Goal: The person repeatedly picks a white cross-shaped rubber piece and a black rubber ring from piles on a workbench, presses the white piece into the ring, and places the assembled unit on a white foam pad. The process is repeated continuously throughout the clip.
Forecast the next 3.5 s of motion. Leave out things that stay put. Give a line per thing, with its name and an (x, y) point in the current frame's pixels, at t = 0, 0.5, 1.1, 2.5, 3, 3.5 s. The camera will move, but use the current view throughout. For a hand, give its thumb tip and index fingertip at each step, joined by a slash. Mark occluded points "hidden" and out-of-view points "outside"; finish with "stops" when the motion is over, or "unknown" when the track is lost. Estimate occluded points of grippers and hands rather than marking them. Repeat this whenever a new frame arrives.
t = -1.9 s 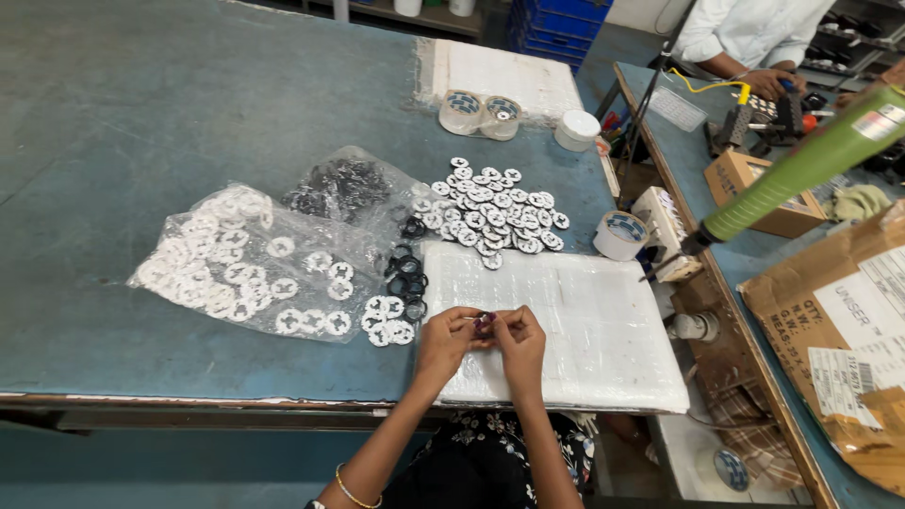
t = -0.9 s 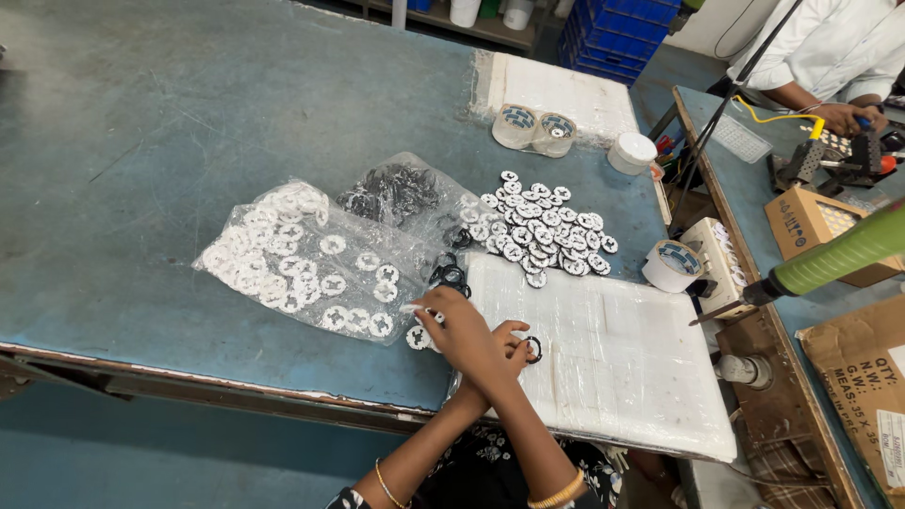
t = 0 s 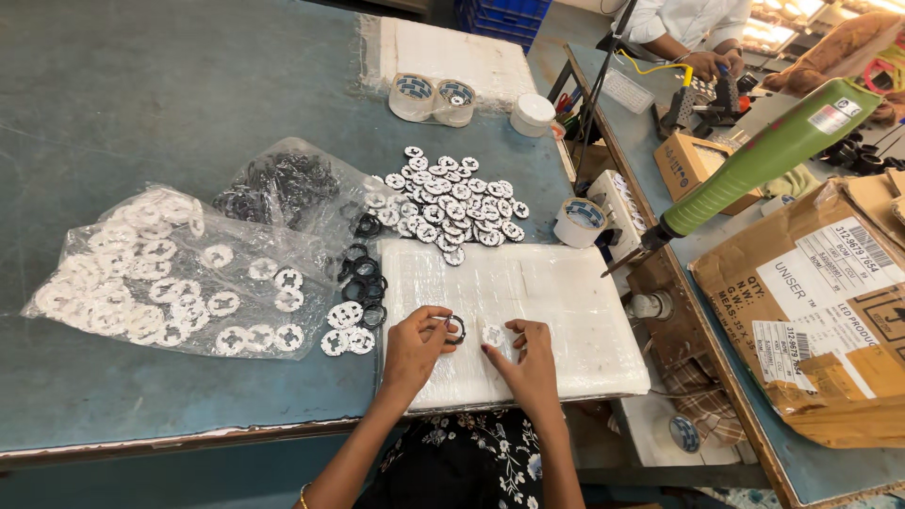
black rubber ring: (452, 329) (453, 340) (454, 343) (457, 348) stops
white disc with cross cutout: (493, 336) (489, 336) (458, 345) stops
left hand: (445, 324)/(451, 316) (445, 331)/(455, 327) (444, 335)/(455, 328) (453, 353)/(454, 333) (455, 354)/(460, 337) (448, 350)/(453, 342)
right hand: (485, 350)/(509, 326) (483, 349)/(500, 329) (458, 364)/(466, 335) (456, 364)/(464, 336) (469, 353)/(468, 342) (469, 350)/(471, 348)

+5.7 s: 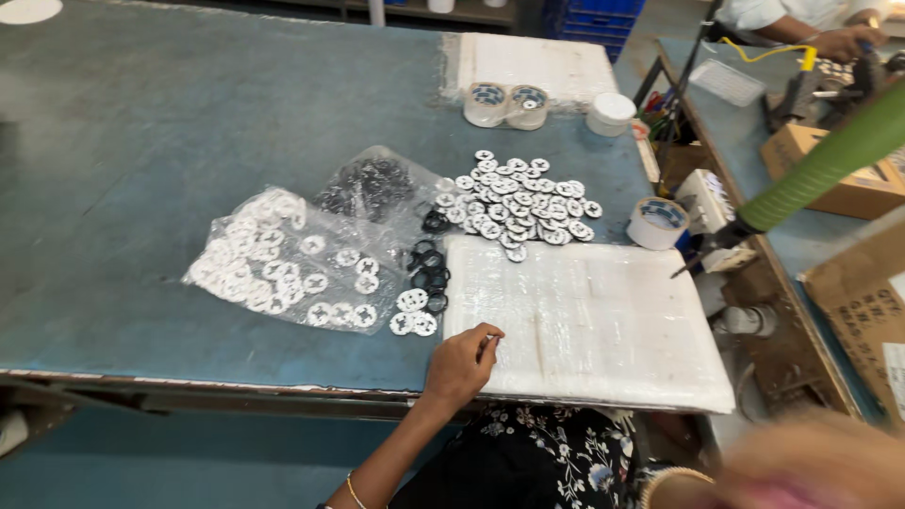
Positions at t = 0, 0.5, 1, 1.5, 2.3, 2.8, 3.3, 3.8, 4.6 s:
black rubber ring: hidden hidden hidden hidden (496, 311) (504, 319) (499, 353) stops
white disc with cross cutout: hidden hidden hidden hidden hidden (444, 290) (464, 314) (532, 341) (543, 342)
left hand: (496, 341)/(499, 336) (505, 342)/(507, 338) (511, 343)/(512, 338) (513, 353)/(518, 348) (461, 328)/(450, 307) (445, 296)/(439, 288) (468, 310)/(471, 306) (516, 333)/(524, 335) (503, 371)/(492, 339)

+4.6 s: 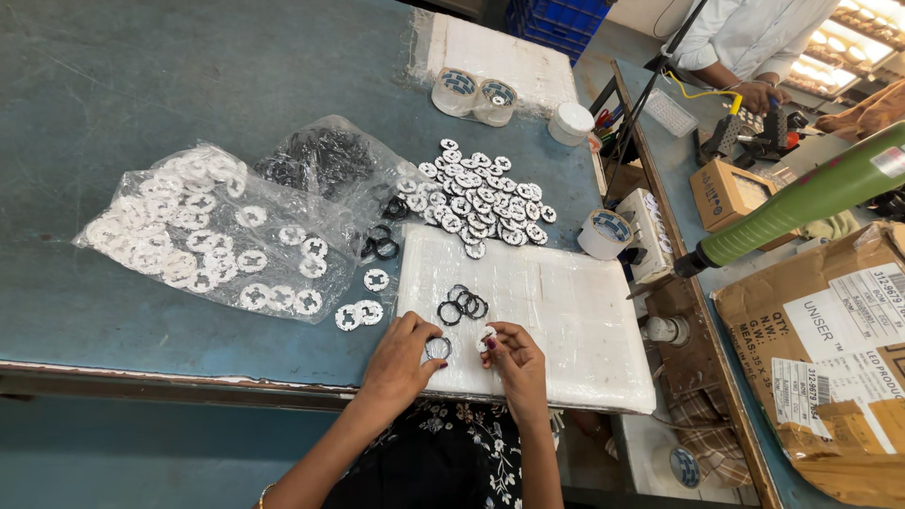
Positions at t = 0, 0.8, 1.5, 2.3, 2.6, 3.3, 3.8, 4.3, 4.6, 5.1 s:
black rubber ring: (437, 348) (454, 336) (458, 339) (461, 340) (461, 341) (459, 340) (465, 343) stops
white disc with cross cutout: (486, 339) (472, 338) (459, 338) (462, 340) (461, 339) (459, 340) (465, 343) stops
left hand: (445, 366)/(437, 333) (452, 351)/(462, 323) (452, 353)/(470, 329) (454, 352)/(473, 330) (455, 352)/(474, 329) (457, 342)/(468, 324) (453, 339)/(455, 331) (464, 339)/(463, 330) (462, 339)/(463, 328) (464, 343)/(460, 336)
right hand: (491, 341)/(487, 327) (481, 338)/(476, 327) (468, 336)/(464, 324) (473, 336)/(468, 330) (470, 336)/(468, 329) (467, 337)/(469, 327) (476, 342)/(472, 335) (479, 342)/(476, 333) (478, 341)/(475, 331) (478, 345)/(476, 342)

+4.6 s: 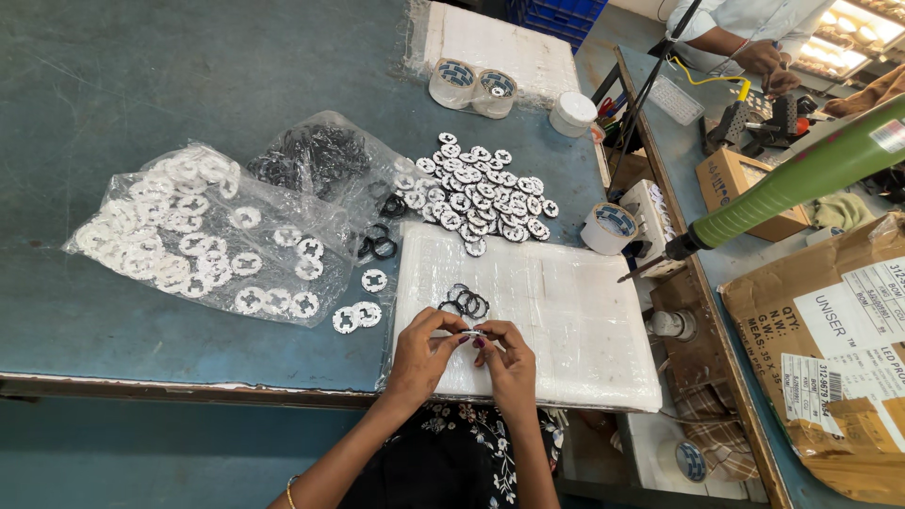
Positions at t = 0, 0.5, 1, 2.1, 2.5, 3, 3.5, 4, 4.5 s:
black rubber ring: (471, 335) (474, 338) (480, 333) (505, 308) (511, 221) hidden hidden hidden hidden
white disc with cross cutout: (471, 335) (474, 338) (480, 333) (505, 308) (511, 221) hidden hidden hidden hidden
black rubber ring: (478, 307) (478, 307) (478, 307) (478, 307) (478, 307) (480, 309) (483, 316) (473, 335) (471, 333)
right hand: (480, 339)/(477, 329) (481, 343)/(479, 340) (490, 336)/(484, 334) (504, 315)/(506, 310) (505, 212)/(505, 203) (471, 328)/(490, 297) (480, 337)/(488, 306) (472, 356)/(472, 321) (463, 352)/(480, 344)

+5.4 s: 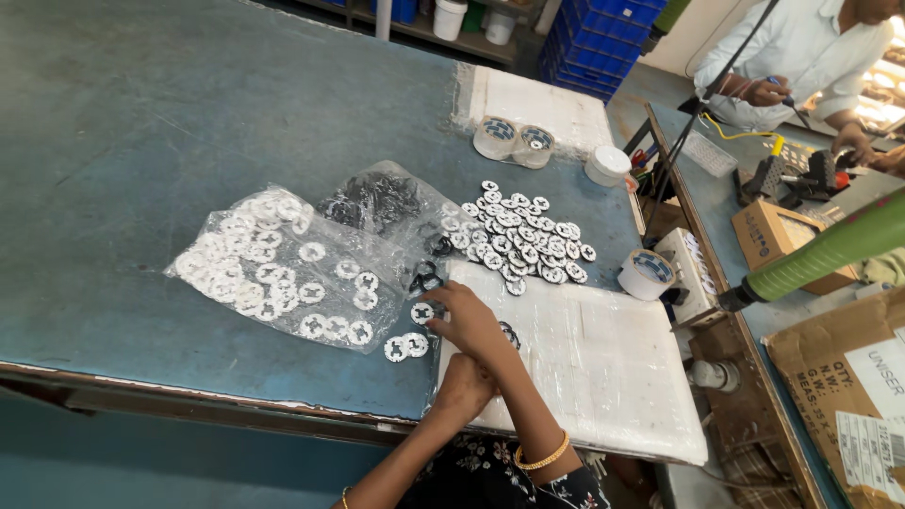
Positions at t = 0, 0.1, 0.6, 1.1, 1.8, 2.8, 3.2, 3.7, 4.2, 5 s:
white disc with cross cutout: (421, 312) (422, 313) (498, 327) (539, 389) (537, 385) (510, 387) (509, 388) (513, 388) stops
left hand: (503, 373)/(493, 378) (499, 374)/(490, 379) (508, 371)/(507, 370) (495, 376)/(508, 374) (493, 376)/(506, 371) (491, 382)/(507, 375) (502, 393)/(509, 377) (504, 389)/(503, 377) (505, 383)/(503, 372) (513, 384)/(508, 377)
right hand: (428, 327)/(425, 300) (427, 328)/(419, 302) (489, 343)/(499, 315) (532, 404)/(543, 378) (527, 400)/(535, 374) (500, 405)/(515, 383) (502, 405)/(518, 385) (518, 393)/(520, 387) stops

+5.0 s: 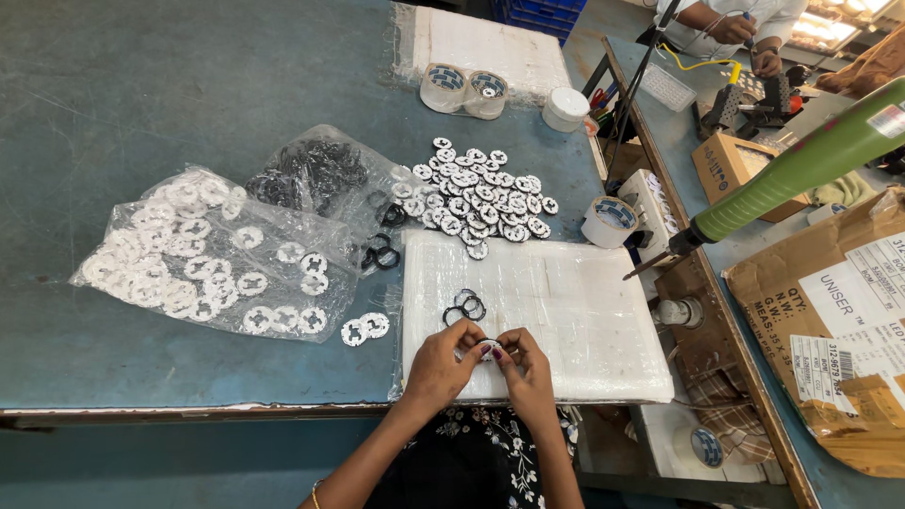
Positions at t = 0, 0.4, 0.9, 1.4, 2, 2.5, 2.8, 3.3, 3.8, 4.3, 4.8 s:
black rubber ring: (489, 349) (487, 355) (494, 345) (484, 344) (481, 291) hidden hidden hidden hidden hidden hidden
white disc with cross cutout: (489, 351) (487, 355) (494, 347) (484, 346) (481, 291) hidden hidden hidden hidden hidden hidden
black rubber ring: (474, 308) (474, 308) (474, 308) (474, 308) (474, 308) (474, 308) (474, 308) (483, 307) (480, 314) (455, 316) (450, 315)
black rubber ring: (455, 317) (455, 317) (455, 317) (455, 317) (455, 317) (455, 317) (455, 317) (455, 317) (480, 331) (473, 330) (481, 318)
left hand: (486, 347)/(480, 341) (483, 352)/(479, 346) (487, 352)/(483, 341) (474, 348)/(474, 338) (467, 326)/(462, 311) (451, 327)/(447, 305) (451, 330)/(446, 307) (460, 325)/(458, 308) (467, 327)/(465, 311) (445, 315)/(449, 301) (442, 316)/(445, 299)
right hand: (495, 352)/(496, 347) (491, 356)/(492, 349) (501, 349)/(499, 344) (494, 353)/(491, 345) (486, 288)/(483, 282) (488, 240)/(484, 226) (474, 327)/(480, 295) (481, 323)/(492, 298) (489, 318)/(489, 304) (494, 318)/(494, 307) (481, 330)/(491, 306)

